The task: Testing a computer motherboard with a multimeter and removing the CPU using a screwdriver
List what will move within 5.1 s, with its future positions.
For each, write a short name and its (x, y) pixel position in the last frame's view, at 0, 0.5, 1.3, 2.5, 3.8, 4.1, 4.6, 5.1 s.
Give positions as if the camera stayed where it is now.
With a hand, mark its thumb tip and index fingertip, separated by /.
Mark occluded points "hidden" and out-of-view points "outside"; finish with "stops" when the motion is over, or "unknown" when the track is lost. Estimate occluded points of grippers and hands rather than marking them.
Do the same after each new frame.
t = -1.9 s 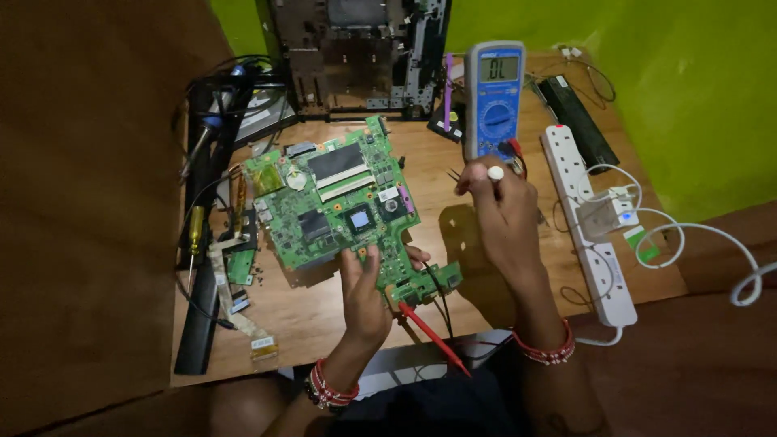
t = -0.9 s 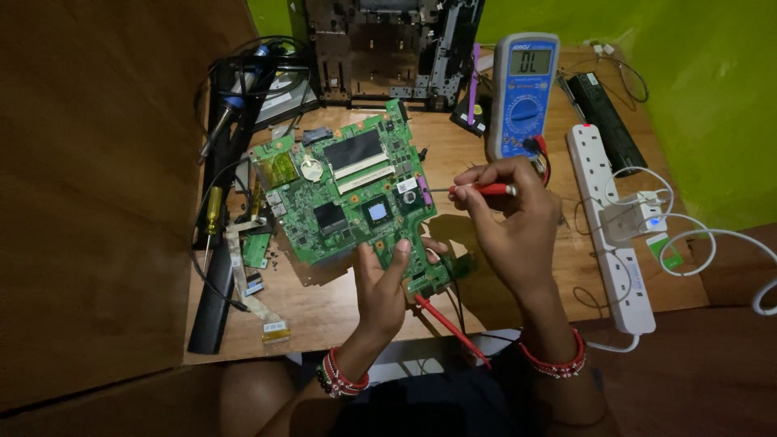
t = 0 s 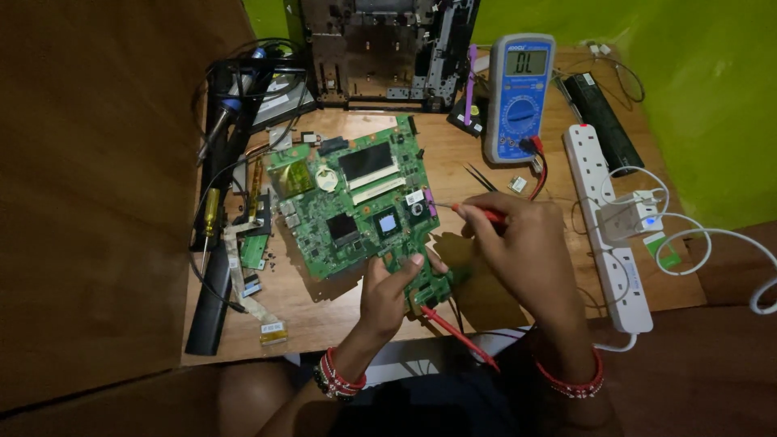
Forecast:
green laptop motherboard: (368, 209) (372, 210) (376, 209) (428, 216) (413, 216) (413, 218) (395, 211) (379, 208)
small red and white screwdriver: (478, 212) (476, 215) (475, 220) (525, 161) (513, 169) (523, 170) (499, 167) hidden
square CPU chip: (416, 206) (420, 211) (424, 214) (461, 247) (451, 239) (449, 241) (436, 225) (421, 214)
left hand: (419, 257)/(440, 264) (425, 258)/(443, 272) (428, 261)/(445, 274) (444, 280)/(414, 276) (439, 271)/(404, 276) (439, 274)/(407, 282) (431, 264)/(435, 262) (424, 253)/(419, 260)
right hand: (463, 211)/(453, 210) (461, 216)/(451, 213) (476, 221)/(461, 222) (537, 167)/(543, 146) (502, 168)/(507, 157) (513, 167)/(510, 161) (504, 178)/(497, 154) (456, 207)/(445, 194)

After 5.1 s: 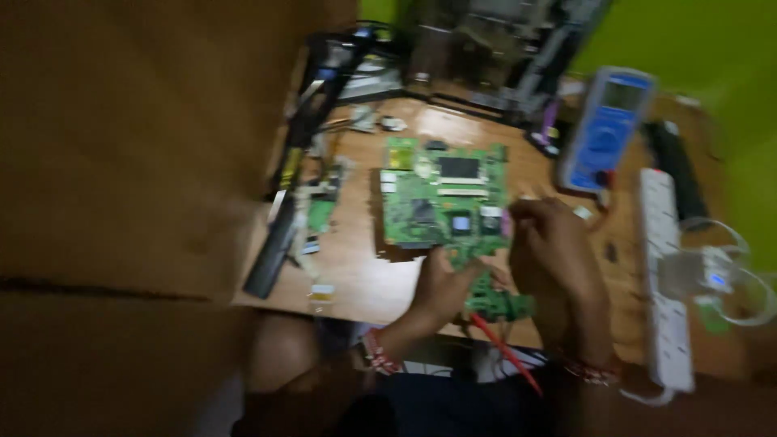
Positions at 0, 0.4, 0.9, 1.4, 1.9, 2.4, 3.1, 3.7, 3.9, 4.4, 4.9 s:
green laptop motherboard: (450, 206) (450, 204) (464, 197) (447, 221) (453, 217) (438, 203) (434, 200) (451, 206) stops
yellow-handled screwdriver: (287, 180) (287, 180) (268, 189) (307, 160) (571, 203) (575, 193) (560, 197) (556, 223) stops
square CPU chip: (490, 221) (490, 219) (491, 224) (493, 228) (496, 234) (486, 211) (480, 206) (494, 217) stops
left hand: (486, 259)/(476, 265) (476, 260)/(472, 246) (476, 267)/(464, 246) (482, 268)/(480, 268) (497, 255)/(485, 262) (485, 245)/(495, 270) (485, 245)/(500, 268) (494, 251)/(491, 280) (487, 254)/(494, 280) (485, 255)/(480, 267) (490, 252)/(495, 280)
right hand: (521, 223)/(512, 209) (470, 192)/(465, 174) (287, 178)/(277, 171) (327, 154)/(308, 130) (589, 193)/(605, 175) (587, 190)/(607, 171) (569, 192)/(575, 178) (557, 217)/(560, 221) (554, 221)/(553, 223) (557, 228)/(560, 219) (562, 232)/(559, 235)

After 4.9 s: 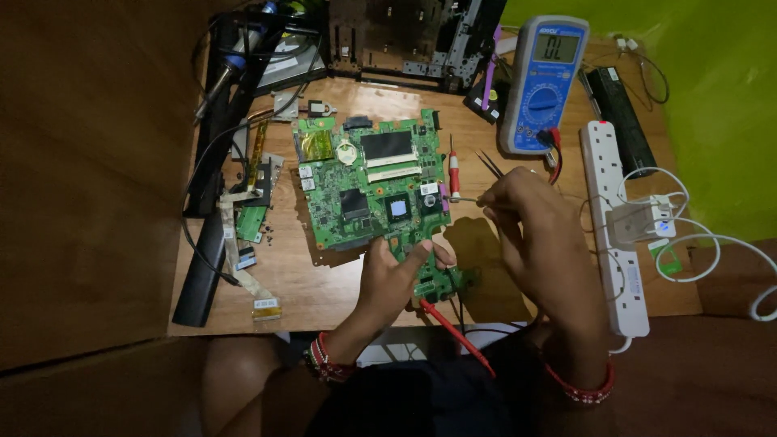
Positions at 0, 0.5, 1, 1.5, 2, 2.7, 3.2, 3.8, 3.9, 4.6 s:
green laptop motherboard: (380, 191) (377, 191) (383, 192) (397, 194) stops
yellow-handled screwdriver: (492, 203) (510, 207) (483, 213) (478, 206) (472, 210) (464, 211) (500, 212) (616, 215) (643, 227) (674, 220)
square CPU chip: (430, 198) (428, 198) (434, 200) (445, 205) (444, 205) (443, 204) (457, 204) (544, 216) (566, 242) (605, 257)
left hand: (431, 237)/(441, 266) (427, 238)/(428, 256) (416, 255)/(400, 243) (427, 245)/(413, 259) (447, 243)/(442, 265) (442, 245)/(450, 257) (445, 239)/(420, 254) (439, 242)/(441, 258) (438, 247)/(445, 258) (448, 244)/(440, 255)
right hand: (495, 209)/(491, 213) (531, 230)/(513, 218) (457, 197)/(452, 185) (448, 194)/(443, 185) (445, 199)/(433, 191) (446, 197)/(441, 193) (472, 194)/(466, 191) (567, 189)/(570, 206) (603, 221)/(599, 232) (649, 240)/(636, 243)

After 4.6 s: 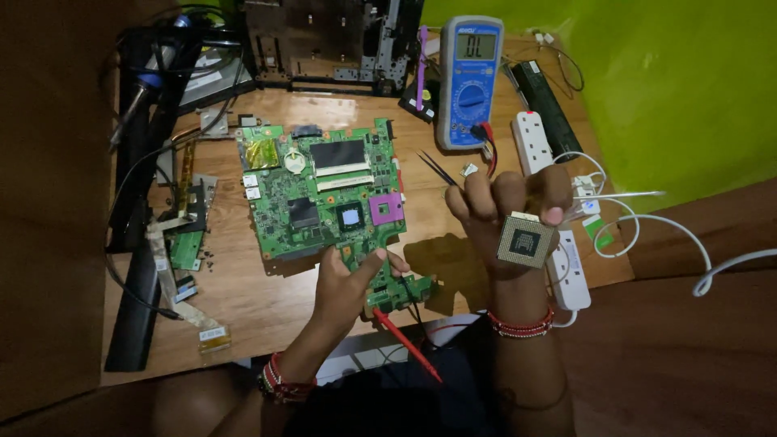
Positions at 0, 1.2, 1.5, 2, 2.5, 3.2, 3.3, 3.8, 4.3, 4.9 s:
yellow-handled screwdriver: (580, 199) (565, 187) (544, 167) (485, 153) (485, 155) (479, 154) (479, 154) (477, 155) (476, 156) (486, 150)
square CPU chip: (524, 242) (512, 225) (478, 169) (466, 164) (457, 158) (449, 159) stops
right hand: (560, 221)/(553, 224) (537, 195)/(536, 201) (494, 156)/(498, 156) (478, 144)/(476, 139) (475, 151)/(473, 147) (471, 154)/(468, 150) (471, 155)/(467, 150) (471, 160)/(469, 151) (473, 162)/(470, 152) (477, 152)/(480, 139)

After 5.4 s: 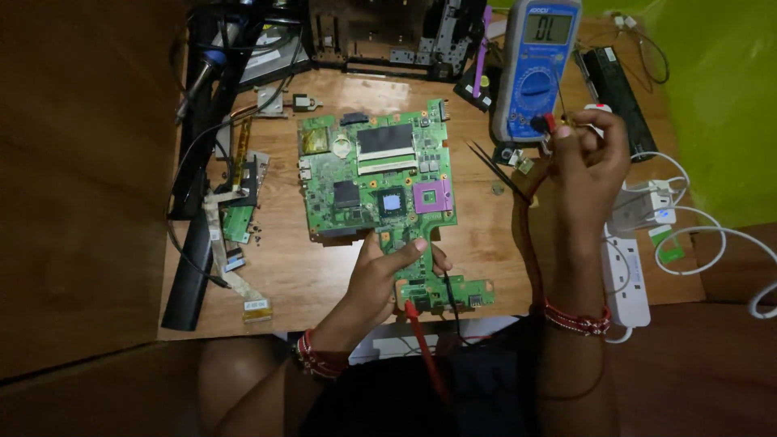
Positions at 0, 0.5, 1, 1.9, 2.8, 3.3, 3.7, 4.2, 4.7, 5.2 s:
yellow-handled screwdriver: (575, 125) (590, 127) (584, 136) (564, 182) (529, 188) (518, 191) (528, 190) (519, 193) (523, 195) (514, 201)
left hand: (426, 238)/(403, 225) (433, 245)/(423, 249) (433, 242)/(439, 266) (430, 245)/(413, 248) (419, 242)/(384, 230) (430, 246)/(398, 231) (419, 242)/(389, 234) stops
right hand: (567, 126)/(581, 116) (579, 122)/(581, 121) (577, 131)/(573, 127) (529, 145)/(556, 174) (496, 154)/(519, 185) (483, 160)/(507, 187) (494, 159)/(517, 186) (483, 164)/(507, 189) (487, 169)/(512, 193) (476, 180)/(504, 203)

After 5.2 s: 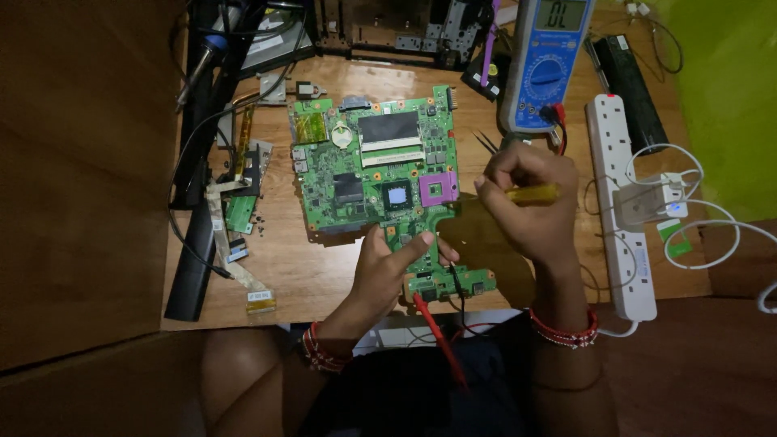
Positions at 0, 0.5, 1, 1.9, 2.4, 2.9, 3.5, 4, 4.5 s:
yellow-handled screwdriver: (516, 194) (501, 198) (515, 193) (504, 190) (510, 180) (509, 176) (513, 177) stops
left hand: (422, 237)/(387, 224) (424, 237)/(388, 225) (423, 238)/(389, 226) (424, 238)/(391, 228) (423, 238)/(391, 228) (425, 240)/(395, 231) (422, 240)/(398, 236) stops
right hand: (477, 173)/(506, 196) (459, 177)/(490, 200) (476, 171)/(505, 196) (464, 163)/(492, 187) (472, 152)/(506, 180) (471, 146)/(509, 175) (472, 143)/(505, 175) (474, 139)/(501, 175) (474, 135)/(505, 175)

